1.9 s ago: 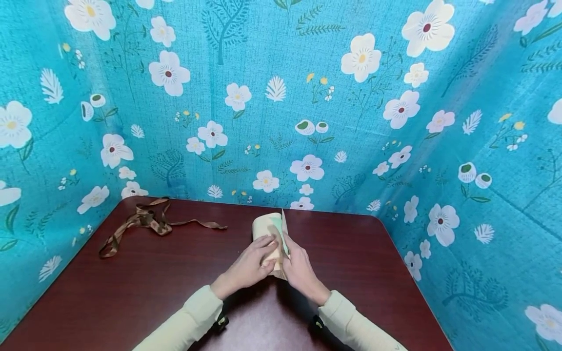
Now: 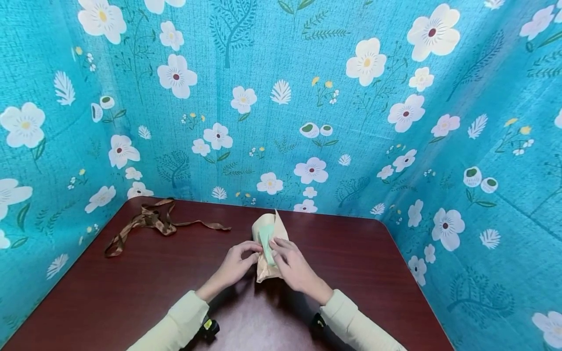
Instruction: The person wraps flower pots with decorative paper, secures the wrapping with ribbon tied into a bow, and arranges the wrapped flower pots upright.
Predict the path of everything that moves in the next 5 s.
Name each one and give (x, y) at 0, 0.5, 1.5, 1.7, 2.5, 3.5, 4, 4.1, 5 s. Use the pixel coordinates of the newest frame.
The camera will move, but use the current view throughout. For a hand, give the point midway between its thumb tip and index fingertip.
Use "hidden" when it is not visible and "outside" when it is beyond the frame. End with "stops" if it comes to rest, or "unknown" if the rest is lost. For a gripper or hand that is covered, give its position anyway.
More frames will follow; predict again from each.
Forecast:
left hand: (266, 253) (267, 248) (269, 253) (269, 253) (270, 253) (226, 227) (217, 224) (216, 225) (231, 219)

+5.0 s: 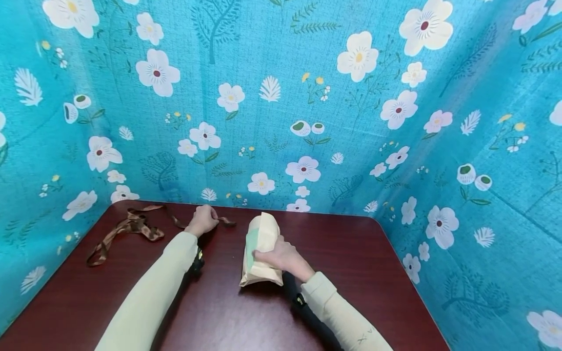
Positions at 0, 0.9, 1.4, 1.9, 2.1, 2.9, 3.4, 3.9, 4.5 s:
brown satin ribbon: (139, 225) (147, 228) (148, 229) (162, 230) (171, 231) (182, 228) stops
left hand: (221, 221) (256, 211) (220, 216) (243, 215) (256, 207) (251, 212) (263, 232) (265, 245) (271, 252)

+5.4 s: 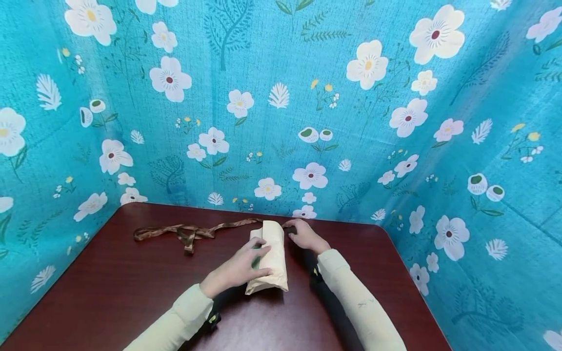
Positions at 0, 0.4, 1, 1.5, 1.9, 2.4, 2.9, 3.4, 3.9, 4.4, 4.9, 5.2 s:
flower pot wrapped in cream and green paper: (270, 255) (269, 256) (270, 256) (271, 255) (271, 256) (271, 255) (270, 255) (270, 255) (270, 255) (270, 255) (271, 252) (271, 232)
brown satin ribbon: (188, 232) (189, 232) (190, 232) (205, 231) (213, 231) (224, 232) (227, 230) (226, 230) (221, 234) stops
left hand: (277, 259) (275, 259) (276, 259) (277, 259) (276, 259) (277, 259) (276, 259) (276, 259) (276, 258) (276, 260) (278, 255) (278, 237)
right hand: (291, 229) (285, 230) (301, 232) (327, 236) unknown

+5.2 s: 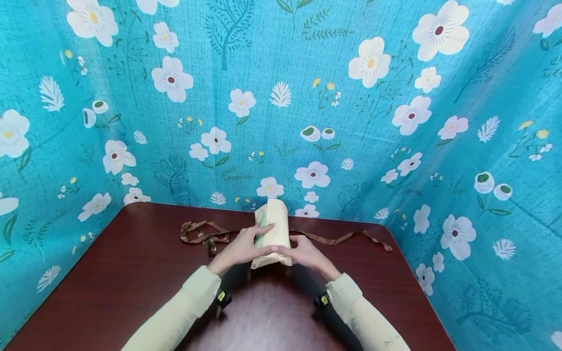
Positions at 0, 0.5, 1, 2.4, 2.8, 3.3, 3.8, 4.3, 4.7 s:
flower pot wrapped in cream and green paper: (273, 232) (272, 226) (271, 228) (271, 230) (271, 229) (271, 239) (271, 248) stops
left hand: (280, 236) (276, 228) (274, 229) (275, 232) (275, 228) (274, 240) (273, 250) (273, 251) (264, 247)
right hand: (281, 247) (280, 239) (280, 226) (281, 229) (280, 225) (280, 237) (280, 247) (275, 251) (275, 251)

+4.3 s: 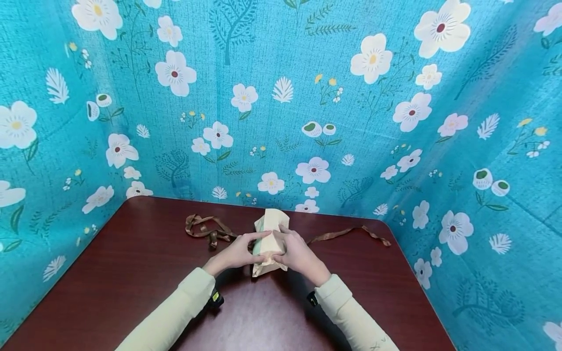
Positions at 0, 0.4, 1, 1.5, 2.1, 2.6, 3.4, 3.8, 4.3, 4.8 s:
brown satin ribbon: (226, 236) (226, 236) (229, 235) (224, 237) (213, 245) (214, 245) (216, 245) (217, 245) (230, 245) (260, 217)
left hand: (274, 245) (265, 241) (217, 242) (192, 225) (144, 192) (137, 216) (166, 224) (196, 203) (249, 198) (289, 199)

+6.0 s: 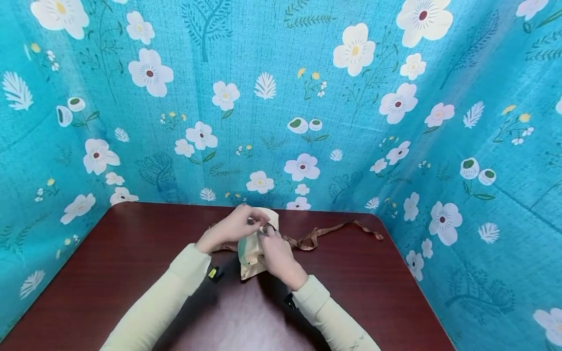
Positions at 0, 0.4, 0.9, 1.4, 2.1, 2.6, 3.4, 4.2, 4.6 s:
brown satin ribbon: (270, 227) (259, 224) (260, 224) (262, 224) (263, 224) (267, 228) stops
left hand: (272, 223) (265, 238) (270, 244) stops
right hand: (262, 246) (263, 245) (266, 246) (288, 242) (301, 239) (346, 240) (380, 241) (338, 233) (342, 232)

